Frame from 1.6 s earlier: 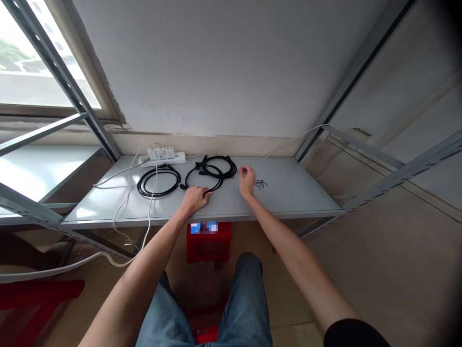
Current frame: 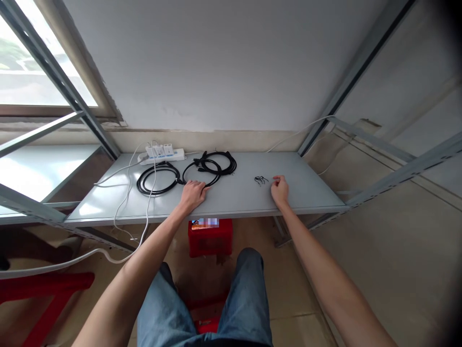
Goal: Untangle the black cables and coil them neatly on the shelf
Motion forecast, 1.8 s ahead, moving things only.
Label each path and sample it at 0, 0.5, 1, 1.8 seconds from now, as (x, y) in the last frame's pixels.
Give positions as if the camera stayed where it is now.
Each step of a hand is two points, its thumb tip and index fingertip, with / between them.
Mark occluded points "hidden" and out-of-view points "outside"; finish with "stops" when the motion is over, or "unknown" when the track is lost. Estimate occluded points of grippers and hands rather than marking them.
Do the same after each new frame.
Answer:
black coiled cable with silver plug: (219, 163) (219, 163) (220, 163) (233, 160)
small black coiled cable: (221, 164) (221, 164) (222, 164) (235, 161)
right hand: (273, 181)/(273, 178) (271, 179)/(265, 176) (216, 178)/(209, 169) (229, 175)/(232, 166)

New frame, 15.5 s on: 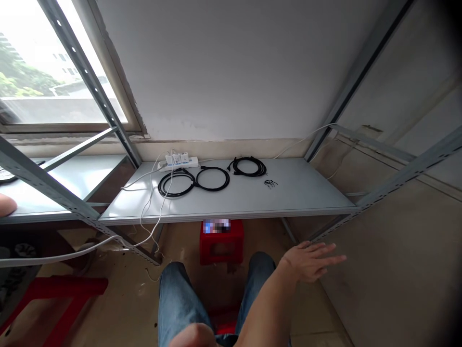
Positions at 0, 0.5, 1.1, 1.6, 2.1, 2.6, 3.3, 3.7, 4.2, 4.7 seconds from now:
black coiled cable with silver plug: (249, 166) (249, 166) (249, 166) (247, 166) (250, 141) (223, 178) stops

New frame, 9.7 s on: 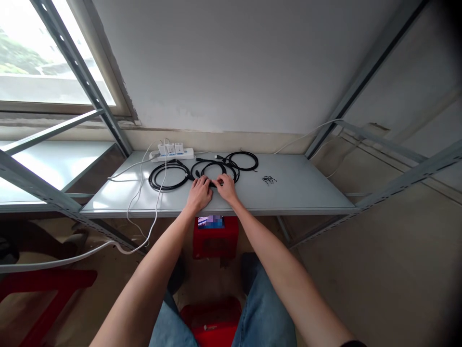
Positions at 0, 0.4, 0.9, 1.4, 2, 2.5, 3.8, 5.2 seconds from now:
right hand: (211, 179)/(217, 185) (213, 181)/(217, 184) (215, 183)/(216, 184) (216, 184)/(215, 185) (217, 183)/(217, 189) (215, 180)/(221, 188) (207, 188)/(216, 187) (221, 181)/(222, 185)

